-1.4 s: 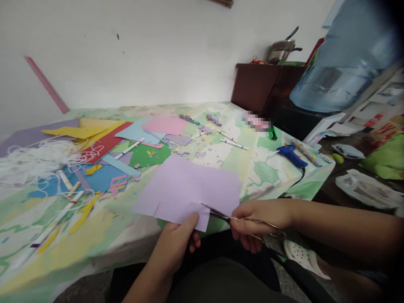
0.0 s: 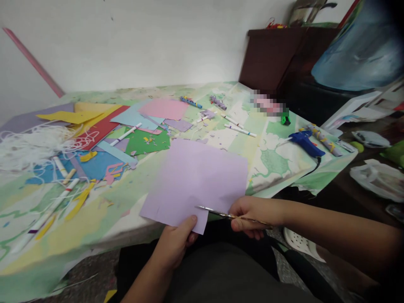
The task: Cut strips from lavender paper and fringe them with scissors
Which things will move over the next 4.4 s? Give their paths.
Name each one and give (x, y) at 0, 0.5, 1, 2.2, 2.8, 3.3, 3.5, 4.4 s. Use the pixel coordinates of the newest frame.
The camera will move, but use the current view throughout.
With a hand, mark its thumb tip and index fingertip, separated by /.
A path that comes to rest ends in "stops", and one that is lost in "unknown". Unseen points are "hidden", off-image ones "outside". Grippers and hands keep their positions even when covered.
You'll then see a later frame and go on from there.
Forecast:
gold-handled scissors: (230, 216) (233, 216) (230, 216) (207, 219) (209, 220) stops
large lavender paper sheet: (197, 183) (198, 182) (196, 182) (192, 192) (194, 192) (196, 190) stops
left hand: (198, 216)/(190, 230) (200, 218)/(195, 226) (196, 216)/(191, 218) (193, 223)/(189, 227) (193, 224)/(188, 231) (189, 219)/(188, 233) (180, 211)/(182, 219) (181, 213)/(179, 227)
right hand: (229, 228)/(241, 233) (233, 230)/(247, 231) (228, 223)/(243, 235) (203, 227)/(221, 242) (206, 234)/(220, 238) (210, 234)/(221, 236) (209, 235)/(221, 234) (209, 229)/(225, 234)

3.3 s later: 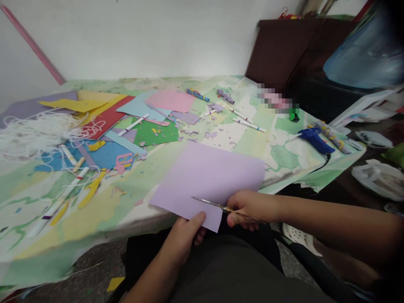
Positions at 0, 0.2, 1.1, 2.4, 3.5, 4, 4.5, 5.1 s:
gold-handled scissors: (226, 209) (225, 209) (225, 209) (215, 210) (234, 154) (256, 143) (217, 133) (206, 133)
large lavender paper sheet: (210, 182) (210, 181) (210, 179) (213, 178) (216, 187) (230, 161) (264, 144) (264, 144)
small lavender paper strip: hidden hidden hidden (198, 220) (182, 222) (154, 176) (190, 157) (180, 147)
left hand: (203, 209)/(202, 222) (193, 202)/(194, 209) (194, 203)/(193, 217) (195, 208)/(193, 221) (189, 218)/(182, 231) (159, 168)/(152, 186) (200, 157)/(201, 151) (190, 136)/(191, 142)
right hand: (225, 224)/(234, 226) (224, 224)/(233, 225) (224, 219)/(237, 224) (212, 224)/(224, 225) (229, 168)/(239, 159) (258, 149)/(260, 149) (203, 144)/(208, 140) (197, 139)/(202, 144)

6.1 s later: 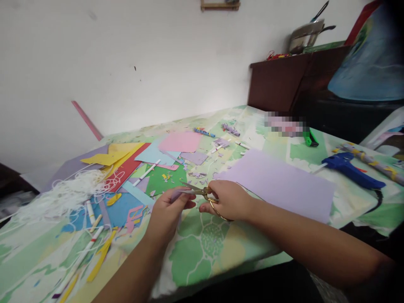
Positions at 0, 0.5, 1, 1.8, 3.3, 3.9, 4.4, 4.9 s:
small lavender paper strip: (181, 194) (182, 194) (183, 196) (185, 197) (186, 212) stops
left hand: (189, 191)/(192, 190) (191, 193)/(193, 191) (194, 196)/(197, 196) (194, 197)/(195, 197) (190, 196)/(195, 197) (195, 198)/(199, 203) stops
right hand: (200, 208)/(210, 196) (200, 209)/(211, 198) (200, 213)/(211, 201) (202, 214)/(214, 200) (207, 209)/(218, 198) (208, 211)/(219, 198) stops

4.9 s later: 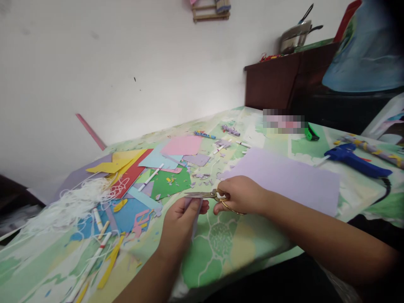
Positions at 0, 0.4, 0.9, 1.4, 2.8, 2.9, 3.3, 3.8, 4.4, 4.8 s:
gold-handled scissors: (214, 194) (217, 192) (219, 190) (218, 194) (222, 191) (223, 191) (222, 187) (221, 193) stops
small lavender paper strip: (194, 214) (195, 216) (191, 213) (196, 217) stops
left hand: (201, 197)/(204, 202) (205, 200)/(207, 205) (195, 194)/(197, 195) (200, 197)/(204, 201) (204, 200)/(207, 202) (204, 201)/(207, 203) (200, 197)/(203, 198) (199, 196)/(201, 199) (202, 200)/(206, 206) (202, 201)/(206, 207)
right hand: (213, 212)/(225, 199) (217, 209)/(227, 195) (219, 209)/(230, 197) (217, 213)/(230, 199) (224, 208)/(236, 194) (224, 207)/(237, 194) (223, 206)/(235, 193) (224, 214)/(236, 199) stops

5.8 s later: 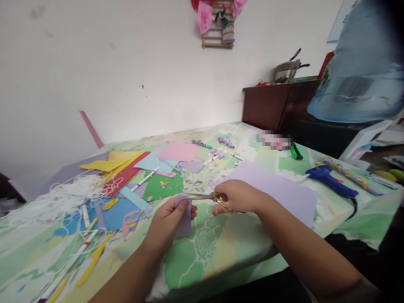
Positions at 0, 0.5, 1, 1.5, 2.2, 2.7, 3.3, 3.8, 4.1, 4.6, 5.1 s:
gold-handled scissors: (213, 196) (211, 200) (211, 202) (212, 203) (211, 201) (211, 201) (213, 199) (211, 200) (210, 203) stops
left hand: (189, 200)/(191, 204) (190, 199)/(192, 205) (194, 202)/(195, 207) (194, 205)/(195, 213) (190, 207)/(193, 215) (193, 206)/(195, 213) (192, 204)/(194, 211) (186, 200)/(186, 205) (193, 206)/(193, 215) (193, 204)/(194, 213) unknown
right hand: (214, 215)/(223, 203) (211, 219)/(222, 208) (210, 220)/(223, 209) (212, 223)/(225, 212) (212, 221)/(223, 209) (212, 220)/(221, 208) (212, 216)/(222, 206) (211, 217)/(222, 207) (210, 221)/(221, 211) stops

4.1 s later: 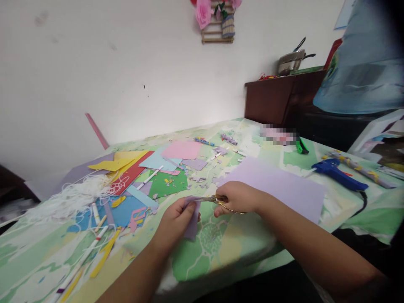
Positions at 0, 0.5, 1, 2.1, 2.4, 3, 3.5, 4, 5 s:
small lavender paper strip: (192, 219) (192, 216) hidden (189, 219) (191, 219) (194, 216) (186, 213) (189, 213) (193, 218)

